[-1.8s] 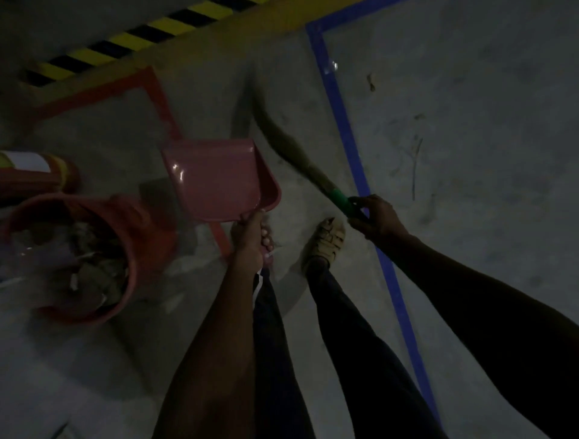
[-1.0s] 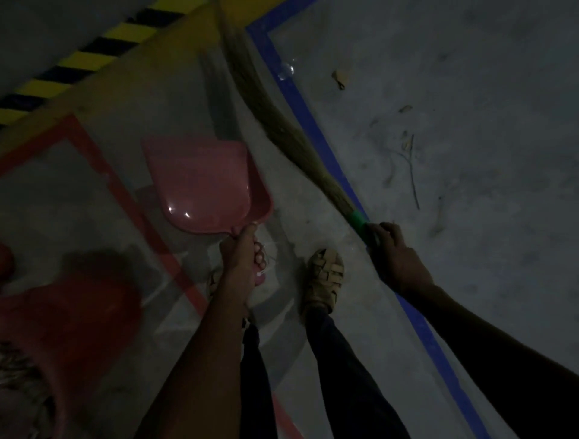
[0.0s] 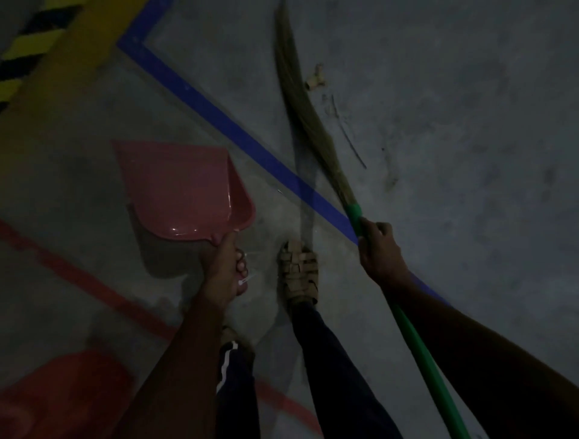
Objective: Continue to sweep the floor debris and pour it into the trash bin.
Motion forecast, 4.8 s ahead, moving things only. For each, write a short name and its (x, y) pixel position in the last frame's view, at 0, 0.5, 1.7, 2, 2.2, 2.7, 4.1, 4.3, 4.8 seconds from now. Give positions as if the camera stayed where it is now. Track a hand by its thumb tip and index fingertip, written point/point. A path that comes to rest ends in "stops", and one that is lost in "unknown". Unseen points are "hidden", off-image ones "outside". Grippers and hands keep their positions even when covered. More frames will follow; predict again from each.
pink plastic dustpan: (185, 193) (261, 177) (277, 178) (277, 186) (279, 188) (312, 186) (399, 222) (394, 219) (388, 213)
grass broom with green handle: (351, 206) (357, 233) (398, 245) (392, 241) (366, 242) (416, 265) (480, 205) (474, 205) (432, 236)
brown cardboard scrap: (317, 78) (509, 117) (509, 117) (509, 117) (509, 117) (515, 123) (463, 105) (463, 105) (379, 140)
clear plastic wrapper: (482, 136) (482, 136) (482, 136) (482, 136) (482, 136) (496, 141) (446, 127) stops
left hand: (237, 231)/(233, 248) (290, 229)/(285, 242) (295, 232)/(292, 241) (296, 240)/(295, 249) (296, 244)/(295, 252) (318, 240)/(317, 248) (389, 265)/(391, 267) (380, 261)/(381, 261) (371, 253)/(372, 253)
right hand: (361, 238)/(363, 219) (364, 265)/(368, 244) (397, 279)/(405, 260) (390, 277)/(399, 256) (372, 275)/(376, 254) (410, 297)/(420, 281) (473, 230)/(487, 217) (465, 230)/(479, 212) (439, 267)/(441, 241)

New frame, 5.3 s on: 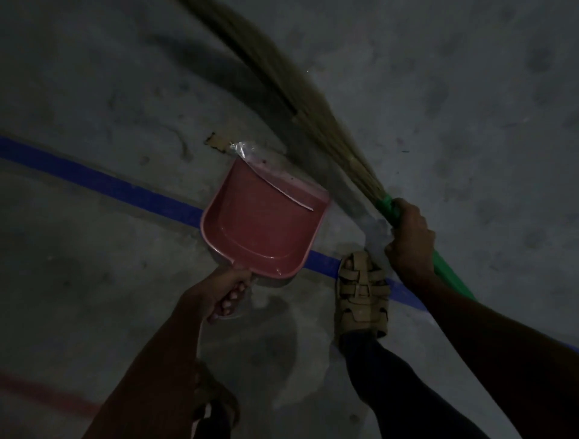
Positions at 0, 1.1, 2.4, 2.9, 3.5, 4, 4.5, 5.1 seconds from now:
pink plastic dustpan: (265, 220) (241, 253) (214, 300) (181, 318) (171, 323) (177, 329) (227, 326) (219, 352)
grass broom with green handle: (382, 201) (346, 232) (307, 271) (250, 241) (256, 286) (251, 268) (291, 247) (287, 298)
thin white plastic strip: (277, 189) (277, 189) (215, 278) (172, 299) (173, 307) (182, 309) (223, 305) (212, 340)
brown cardboard scrap: (218, 142) (218, 142) (218, 142) (218, 142) (163, 300) (133, 322) (192, 322) (179, 362)
clear plastic wrapper: (242, 150) (242, 150) (173, 262) (138, 304) (132, 295) (128, 287) (161, 282) hidden
small tan scrap: hidden hidden hidden hidden hidden (181, 296) (231, 298) (217, 329)
left hand: (249, 282)/(240, 286) (236, 311)/(223, 320) (219, 354)/(206, 373) (200, 379)/(185, 399) (186, 374)/(171, 391) (203, 384)/(191, 404) (250, 373)/(249, 398) (245, 397)/(239, 415)
right hand: (393, 239)/(395, 204) (363, 262)/(357, 232) (325, 299)/(317, 266) (267, 267)/(258, 238) (286, 304)/(260, 280) (262, 291)/(259, 265) (312, 268)/(298, 244) (310, 314)/(295, 288)

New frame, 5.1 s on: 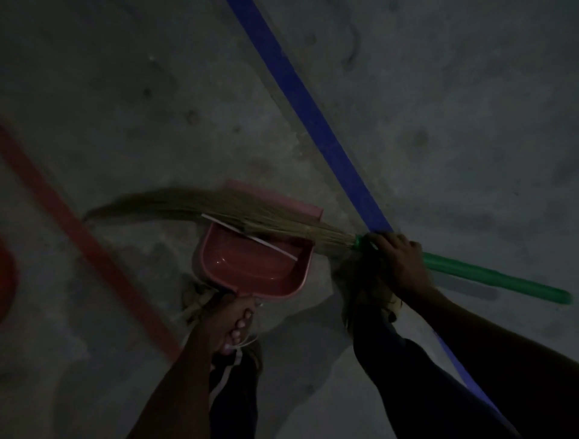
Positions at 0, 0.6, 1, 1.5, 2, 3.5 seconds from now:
pink plastic dustpan: (259, 250) (228, 280) (220, 307) (230, 308) (224, 316) hidden
grass broom with green handle: (355, 242) (299, 205) (272, 209) (287, 248) (294, 256) hidden
thin white plastic strip: (252, 237) (221, 262) (212, 293) (221, 288) (214, 309) hidden
brown cardboard scrap: (247, 224) (214, 250) (199, 287) (210, 282) hidden hidden
small tan scrap: (272, 228) (239, 247) (223, 275) (232, 273) hidden hidden
left hand: (259, 304)/(248, 315) (243, 344)/(232, 357) (253, 355)/(251, 378) (256, 358)/(250, 376) (247, 359)/(247, 376) unknown
right hand: (373, 267)/(366, 239) (320, 235)/(307, 203) (305, 232)/(279, 204) (323, 263)/(295, 240) (325, 276)/(302, 249) unknown

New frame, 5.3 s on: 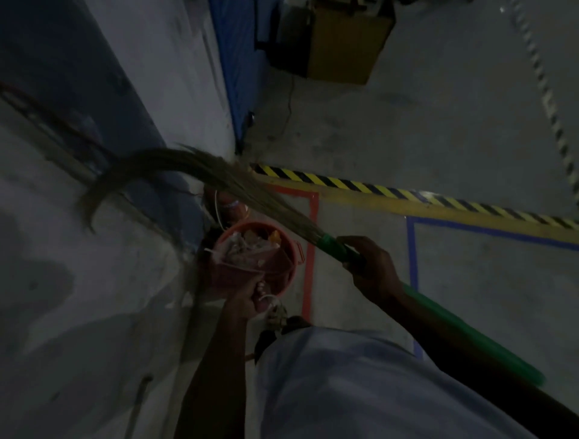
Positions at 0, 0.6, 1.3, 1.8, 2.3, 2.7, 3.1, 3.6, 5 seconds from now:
pink plastic dustpan: (249, 270) (247, 265) (285, 244) (340, 304) (333, 342) (319, 371) (312, 375) (308, 375) (302, 384)
grass broom with green handle: (322, 241) (324, 241) (410, 264) (435, 320) (388, 341) (373, 359) (367, 365) (349, 387) (344, 387)
left hand: (260, 279)/(257, 287) (262, 267)/(262, 267) (296, 275)/(289, 282) (348, 339)/(342, 351) (337, 381)/(330, 387) (315, 403)/(314, 411) (309, 403)/(308, 411) (303, 402)/(301, 407) (298, 414)/(296, 420)
right hand: (348, 263)/(342, 240) (343, 266)/(342, 241) (419, 296)/(426, 274) (444, 343)/(446, 326) (397, 361)/(398, 345) (380, 377)/(379, 362) (376, 381)/(374, 367) (361, 400)/(354, 387) (356, 405)/(351, 386)

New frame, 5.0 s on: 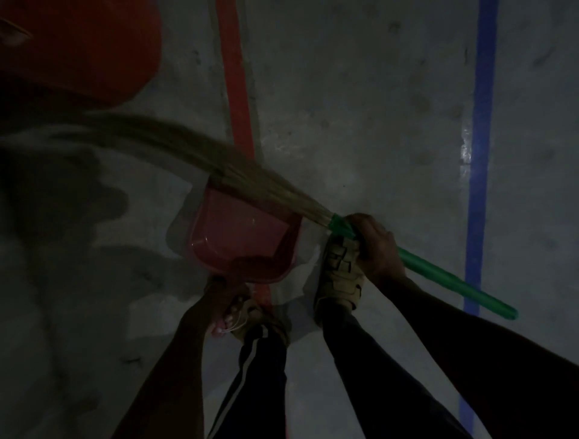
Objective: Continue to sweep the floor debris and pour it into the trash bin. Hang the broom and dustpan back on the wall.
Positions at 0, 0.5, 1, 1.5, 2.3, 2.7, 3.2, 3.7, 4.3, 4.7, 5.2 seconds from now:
pink plastic dustpan: (246, 235) (241, 207) hidden hidden hidden hidden hidden hidden hidden hidden hidden
grass broom with green handle: (332, 223) (393, 162) hidden hidden hidden hidden hidden hidden hidden hidden hidden
left hand: (247, 285)/(240, 297) (243, 324)/(223, 359) unknown
right hand: (360, 249)/(345, 219) (441, 228)/(426, 165) unknown

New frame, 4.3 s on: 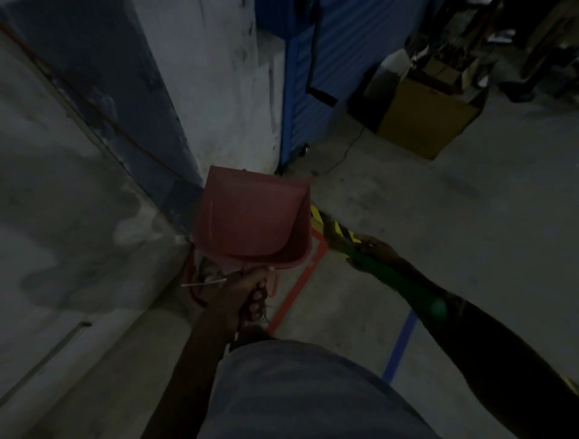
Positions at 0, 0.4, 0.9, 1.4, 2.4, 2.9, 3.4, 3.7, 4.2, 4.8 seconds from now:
pink plastic dustpan: (254, 219) (278, 197) (294, 150) (301, 122) (324, 109) (290, 100) (281, 85) (256, 59) outside outside
grass broom with green handle: (357, 258) (364, 242) (370, 192) (344, 149) (336, 123) (315, 118) (299, 79) (273, 5) outside outside
left hand: (272, 271)/(262, 286) (295, 250)/(286, 268) (315, 187)/(312, 199) (309, 126)/(322, 136) (315, 60)/(316, 18) outside outside outside outside unknown
right hand: (359, 246)/(353, 241) (354, 245)/(358, 232) (357, 190)/(360, 206) (331, 155)/(337, 149) (316, 115)/(319, 114) (291, 104)/(287, 103) (268, 30)/(259, 15) outside outside outside

